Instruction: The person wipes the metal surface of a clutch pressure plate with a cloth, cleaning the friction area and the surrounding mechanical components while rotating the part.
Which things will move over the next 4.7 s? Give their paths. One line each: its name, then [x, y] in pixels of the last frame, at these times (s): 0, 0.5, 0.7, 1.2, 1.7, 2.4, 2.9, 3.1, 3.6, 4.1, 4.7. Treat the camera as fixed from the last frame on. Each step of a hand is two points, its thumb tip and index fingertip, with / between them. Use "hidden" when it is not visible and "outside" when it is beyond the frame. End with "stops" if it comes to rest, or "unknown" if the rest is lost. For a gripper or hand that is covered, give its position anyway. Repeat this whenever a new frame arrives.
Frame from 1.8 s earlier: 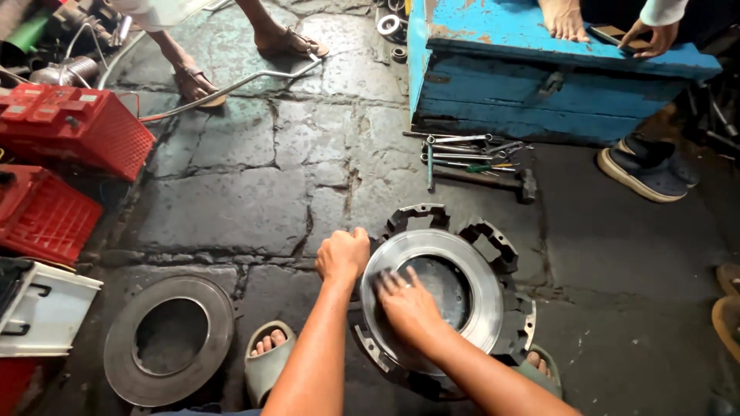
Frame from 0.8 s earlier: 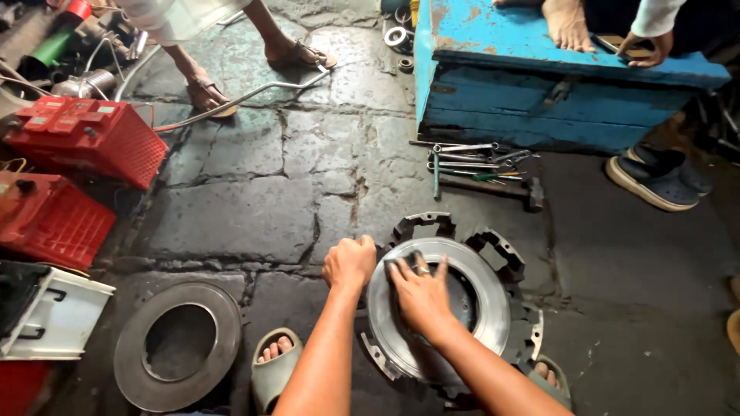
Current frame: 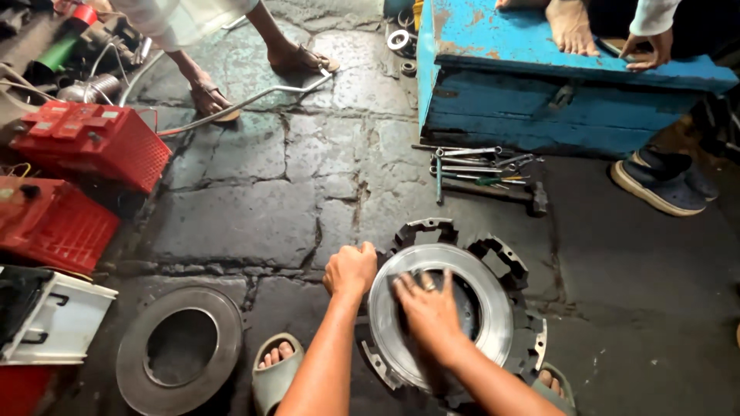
small dark abrasive cloth: [399, 281] [409, 259] [417, 264] [399, 273] [431, 259] [409, 267] [404, 264] [391, 274] stops
right hand: [414, 303]/[398, 271] [415, 298]/[401, 264] [417, 300]/[409, 263] [410, 304]/[399, 269] [420, 300]/[424, 253] [419, 308]/[408, 265] [403, 300]/[399, 267] [388, 306]/[390, 275] [393, 304]/[392, 269] [382, 307]/[387, 276] [385, 298]/[391, 266]

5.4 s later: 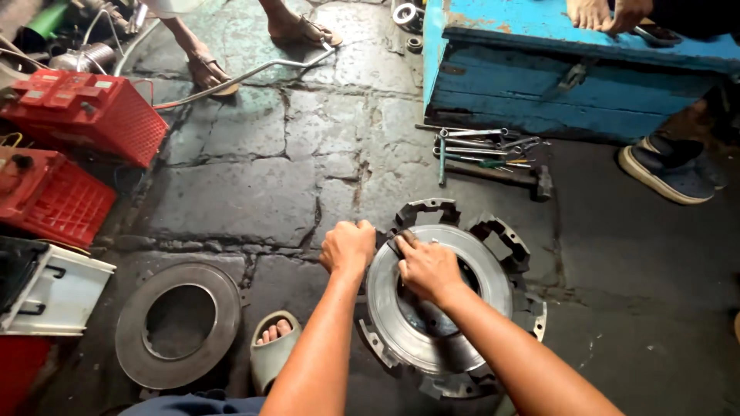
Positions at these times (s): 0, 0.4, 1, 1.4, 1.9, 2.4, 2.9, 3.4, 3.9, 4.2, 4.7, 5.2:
small dark abrasive cloth: [398, 242] [382, 259] [388, 247] [416, 234] [383, 257] [394, 255] [382, 262] [390, 265] [391, 267] [390, 267] [392, 266] [385, 261]
right hand: [401, 268]/[398, 240] [400, 286]/[382, 261] [401, 276]/[391, 255] [421, 263]/[416, 231] [401, 283]/[383, 260] [395, 282]/[385, 250] [396, 296]/[377, 266] [403, 304]/[385, 264] [403, 306]/[387, 262] [403, 307]/[387, 262] [404, 307]/[388, 262] [398, 299]/[382, 257]

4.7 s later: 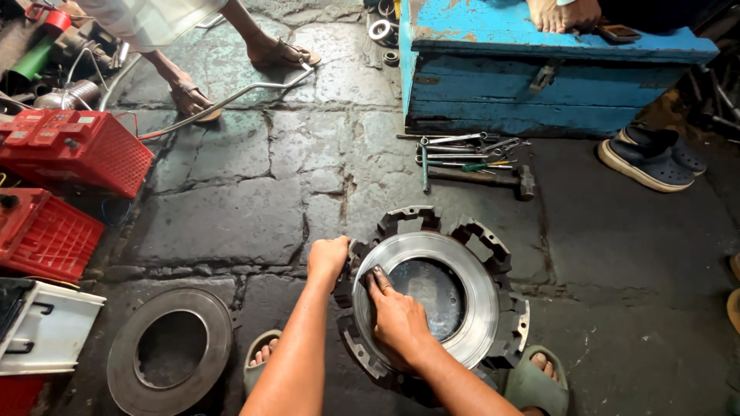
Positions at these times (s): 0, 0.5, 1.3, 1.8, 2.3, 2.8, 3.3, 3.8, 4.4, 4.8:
small dark abrasive cloth: [373, 276] [366, 272] [388, 246] [391, 255] [393, 257] [385, 262] [391, 250] [383, 271] [381, 277] [377, 279]
left hand: [345, 238]/[341, 248] [342, 224]/[329, 244] [343, 223]/[335, 245] [342, 222]/[336, 243] [339, 229]/[336, 244] stops
right hand: [387, 315]/[370, 272] [381, 308]/[364, 268] [401, 278]/[385, 250] [403, 284]/[389, 260] [400, 272]/[386, 258] [392, 282]/[379, 266] [399, 273]/[387, 258] [393, 285]/[381, 277] stops

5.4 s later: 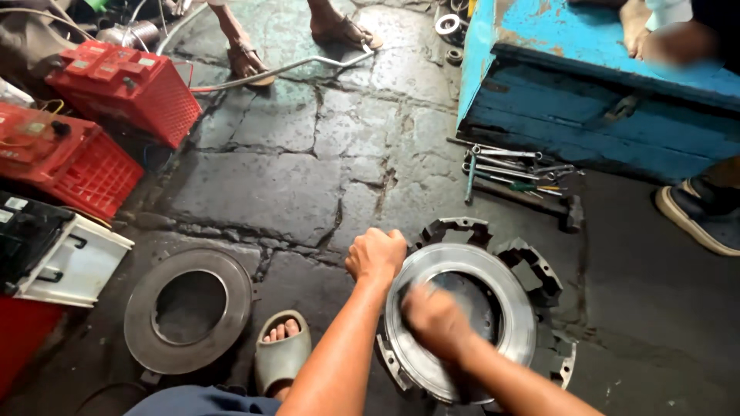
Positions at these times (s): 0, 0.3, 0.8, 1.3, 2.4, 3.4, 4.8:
small dark abrasive cloth: [406, 295] [447, 252] [407, 291] [405, 294] [401, 299] [445, 252] [428, 263]
right hand: [413, 312]/[412, 304] [452, 269]/[450, 263] [418, 302]/[415, 300] [416, 311]/[411, 305] [405, 320]/[405, 317] [453, 260]/[445, 258] [428, 289]/[424, 282]

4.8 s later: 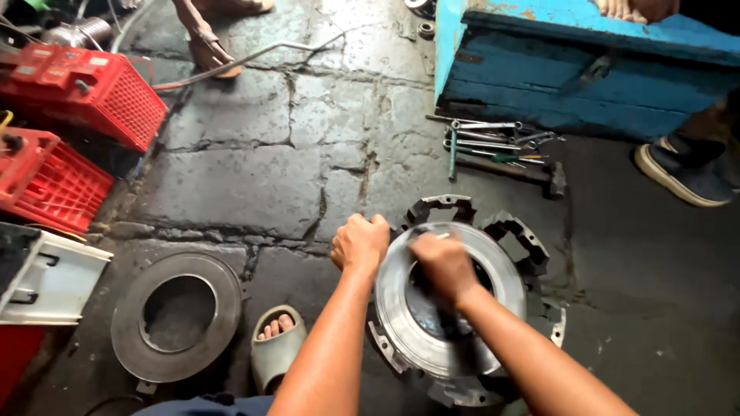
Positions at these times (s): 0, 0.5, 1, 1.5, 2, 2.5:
small dark abrasive cloth: [413, 242] [417, 240] [408, 264] [406, 264] [415, 252] [407, 271]
right hand: [416, 267]/[410, 260] [425, 265]/[419, 260] [418, 276]/[415, 270] [415, 281]/[409, 276] [424, 276]/[414, 260] [429, 284]/[406, 267]

